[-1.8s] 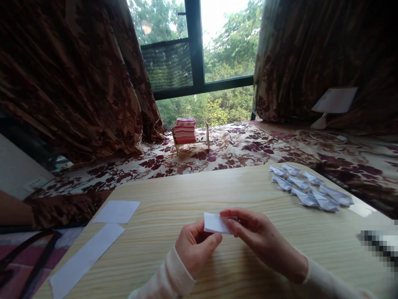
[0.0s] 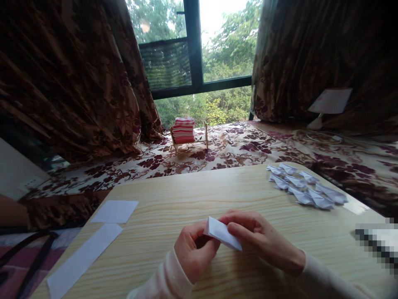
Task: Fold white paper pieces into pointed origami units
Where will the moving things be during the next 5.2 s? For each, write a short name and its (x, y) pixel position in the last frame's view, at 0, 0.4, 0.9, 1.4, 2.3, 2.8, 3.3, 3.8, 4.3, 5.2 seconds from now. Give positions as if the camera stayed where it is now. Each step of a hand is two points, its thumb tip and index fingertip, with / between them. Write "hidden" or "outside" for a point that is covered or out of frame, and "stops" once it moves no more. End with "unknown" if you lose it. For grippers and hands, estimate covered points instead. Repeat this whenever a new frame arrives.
white paper being folded: (222, 233) (220, 229) (219, 228) (218, 228) (225, 219) (226, 218) (220, 244) (222, 266) (224, 271) (219, 276)
left hand: (225, 236)/(233, 237) (223, 236)/(231, 233) (222, 236)/(230, 235) (225, 235)/(235, 231) (225, 234)/(227, 236) (218, 231)/(215, 239) (216, 233)/(216, 222) (209, 256)/(216, 230) (213, 254)/(222, 256) (212, 257)/(217, 258)
right hand: (226, 226)/(216, 230) (227, 238)/(219, 221) (226, 237)/(216, 220) (226, 237)/(218, 227) (233, 216)/(230, 217) (240, 200)/(238, 201) (226, 221)/(225, 227) (229, 243)/(233, 251) (225, 241)/(224, 250) (227, 260)/(227, 267)

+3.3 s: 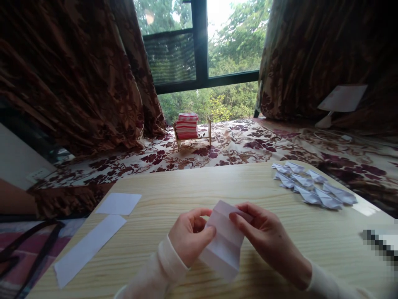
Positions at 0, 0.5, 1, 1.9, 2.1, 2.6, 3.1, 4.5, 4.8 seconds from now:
white paper being folded: (224, 239) (225, 260) (226, 265) (222, 270) (221, 271) (221, 273) (220, 273) (230, 272) (234, 272)
left hand: (220, 228)/(219, 217) (212, 250)/(219, 225) (216, 248)/(224, 250) (215, 251)/(220, 253) (210, 256)/(220, 252) (208, 260)/(218, 254) (205, 257)/(214, 257) (219, 258)/(223, 252) (220, 263)/(225, 255)
right hand: (231, 217)/(229, 222) (232, 238)/(237, 246) (228, 237)/(227, 245) (230, 255)/(229, 262) (229, 256)/(228, 261) (229, 256)/(231, 266) (231, 255)/(236, 267) (239, 256)/(238, 262) (244, 244)/(241, 258)

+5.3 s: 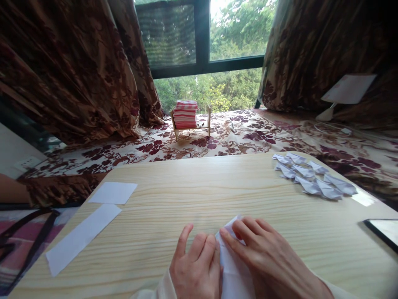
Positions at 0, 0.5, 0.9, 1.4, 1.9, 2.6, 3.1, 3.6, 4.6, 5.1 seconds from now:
white paper being folded: (233, 264) (234, 262) (231, 260) (233, 261) (232, 263) (233, 261) (232, 264) (232, 267) (222, 237) (222, 233)
left hand: (220, 257)/(223, 246) (222, 260)/(224, 247) (214, 268)/(214, 247) (222, 250)/(224, 234) (221, 251)/(222, 234) (221, 250)/(224, 237) (223, 248)/(225, 237) (219, 249)/(225, 247) (208, 213)/(212, 222) (213, 205)/(214, 215)
right hand: (233, 246)/(224, 237) (242, 221)/(236, 226) (233, 249)/(231, 244) (246, 241)/(233, 242) (241, 244)/(241, 249) (238, 251)/(240, 255) (236, 240)/(229, 240) (238, 233)/(233, 224) (223, 218)/(216, 222) (223, 219)/(216, 223)

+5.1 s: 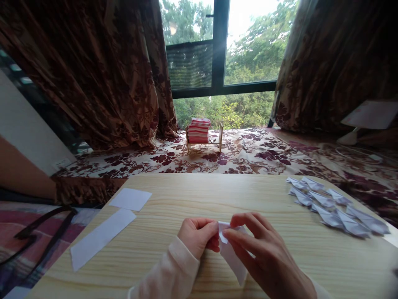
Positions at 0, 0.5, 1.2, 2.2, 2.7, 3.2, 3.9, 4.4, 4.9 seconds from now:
white paper being folded: (233, 252) (232, 250) (241, 261) (241, 257) (241, 255) (240, 254) (240, 254) (239, 253) (240, 264)
left hand: (225, 222)/(225, 232) (224, 220)/(226, 230) (228, 228)/(229, 235) (228, 228)/(224, 237) (228, 229)/(223, 236) (227, 230)/(223, 236) (226, 230)/(221, 234) (230, 228)/(232, 230) (235, 235)/(241, 246)
right hand: (234, 238)/(227, 241) (233, 238)/(221, 238) (231, 228)/(236, 248) (235, 221)/(237, 244) (235, 222)/(236, 242) (235, 223)/(234, 239) (235, 223)/(235, 235) (234, 222)/(231, 233) (232, 230)/(232, 239)

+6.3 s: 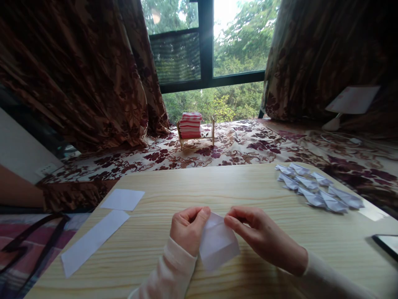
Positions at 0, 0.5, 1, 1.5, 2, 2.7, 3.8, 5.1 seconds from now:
white paper being folded: (218, 241) (222, 231) (234, 234) (213, 198) (228, 219) (236, 252) (227, 257) (224, 254)
left hand: (210, 207)/(210, 215) (212, 209)/(211, 210) (204, 206)/(211, 216) (218, 213)/(214, 215) (218, 219)/(219, 233) (216, 249)/(223, 246) (218, 251)/(225, 247) (219, 251)/(223, 250)
right hand: (225, 219)/(235, 235) (228, 217)/(230, 226) (234, 217)/(239, 225) (229, 207)/(223, 210) (228, 222)/(232, 233) (237, 233)/(230, 231) (237, 250)/(231, 259) (233, 261)/(233, 271)

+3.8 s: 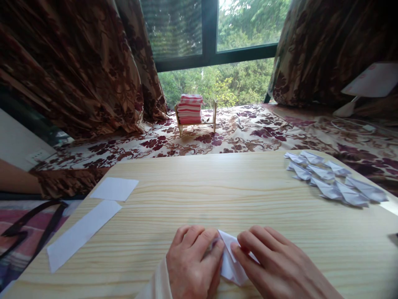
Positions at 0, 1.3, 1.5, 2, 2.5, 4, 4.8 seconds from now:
white paper being folded: (231, 258) (227, 255) (227, 256) (228, 256) (228, 255) (229, 260) (239, 267)
left hand: (220, 251)/(227, 246) (221, 252)/(226, 249) (221, 253)/(225, 250) (221, 253)/(227, 249) (221, 252)/(227, 250) (224, 252)/(231, 245) (233, 270)/(235, 251)
right hand: (245, 253)/(235, 260) (240, 268)/(237, 273) (242, 271)/(235, 273) (243, 274)/(237, 274) (243, 273)/(234, 268) (249, 275)/(226, 256) (251, 262)/(233, 248)

